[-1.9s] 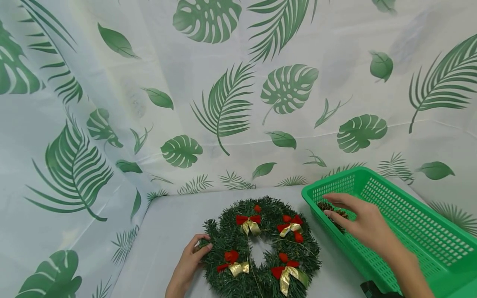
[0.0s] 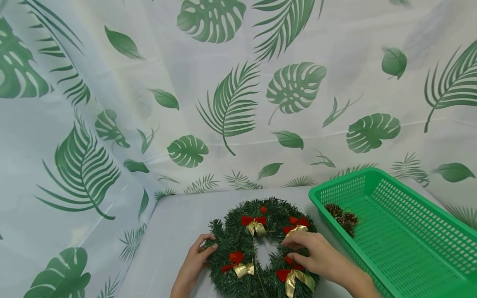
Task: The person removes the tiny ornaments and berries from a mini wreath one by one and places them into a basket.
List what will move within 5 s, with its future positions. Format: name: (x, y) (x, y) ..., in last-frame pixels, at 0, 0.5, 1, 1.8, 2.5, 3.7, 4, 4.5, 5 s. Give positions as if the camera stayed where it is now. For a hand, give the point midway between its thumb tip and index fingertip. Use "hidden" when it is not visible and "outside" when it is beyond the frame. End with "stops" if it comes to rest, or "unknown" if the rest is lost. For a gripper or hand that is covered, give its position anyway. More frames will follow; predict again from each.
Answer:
small red berry ornament: (289, 260) hidden hidden hidden (309, 251) (337, 244) (341, 237) (345, 229) hidden
right hand: (292, 250) (289, 258) (291, 261) (295, 258) (311, 254) (339, 247) (344, 236) (347, 229) (353, 229)

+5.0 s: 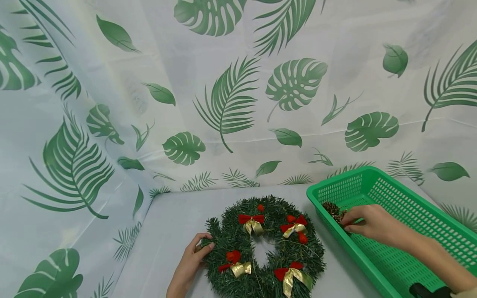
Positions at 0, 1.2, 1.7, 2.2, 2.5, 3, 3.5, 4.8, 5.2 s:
right hand: (351, 228) (364, 230) unknown

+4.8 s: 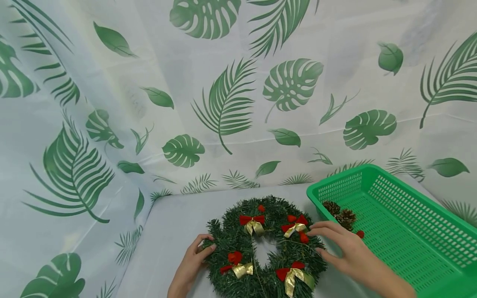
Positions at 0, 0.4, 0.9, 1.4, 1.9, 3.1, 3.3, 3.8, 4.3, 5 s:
small red berry ornament: (304, 238) (304, 238) (304, 238) (304, 238) (304, 239) (304, 242) (305, 241) (307, 241) (312, 243) (318, 246)

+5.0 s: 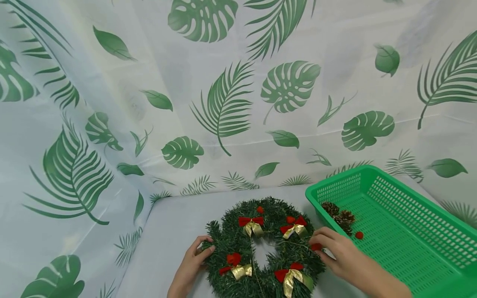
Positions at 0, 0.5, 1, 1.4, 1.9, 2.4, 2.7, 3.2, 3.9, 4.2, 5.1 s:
small red berry ornament: (316, 247) (327, 241) (339, 233) (346, 228) (350, 224) (353, 223) (355, 223) (358, 224) (358, 229) stops
right hand: (321, 248) (329, 242) (339, 235) (350, 231) (355, 227) (358, 226) (361, 225) stops

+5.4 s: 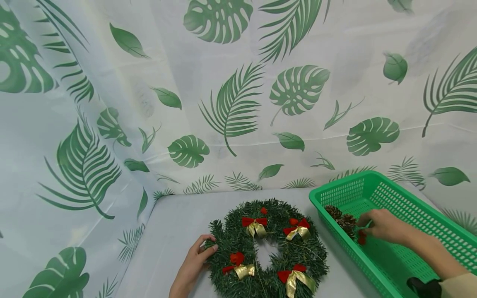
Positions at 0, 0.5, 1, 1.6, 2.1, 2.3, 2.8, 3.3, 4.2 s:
right hand: (367, 229) (362, 223) (348, 217) (335, 216) (322, 217) (316, 217) (304, 218) (298, 218) (296, 221)

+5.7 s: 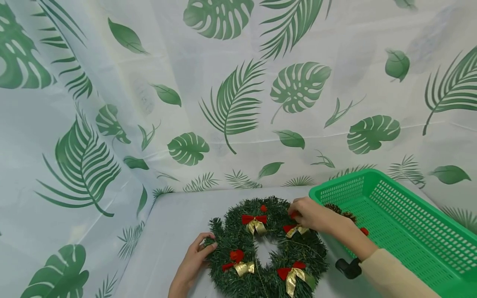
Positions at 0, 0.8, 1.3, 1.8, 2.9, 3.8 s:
small red berry ornament: (294, 214) (303, 211) (314, 207) (323, 206) (343, 208) (356, 214)
right hand: (298, 215) (308, 212) (317, 211) (327, 208) (348, 211) (361, 216)

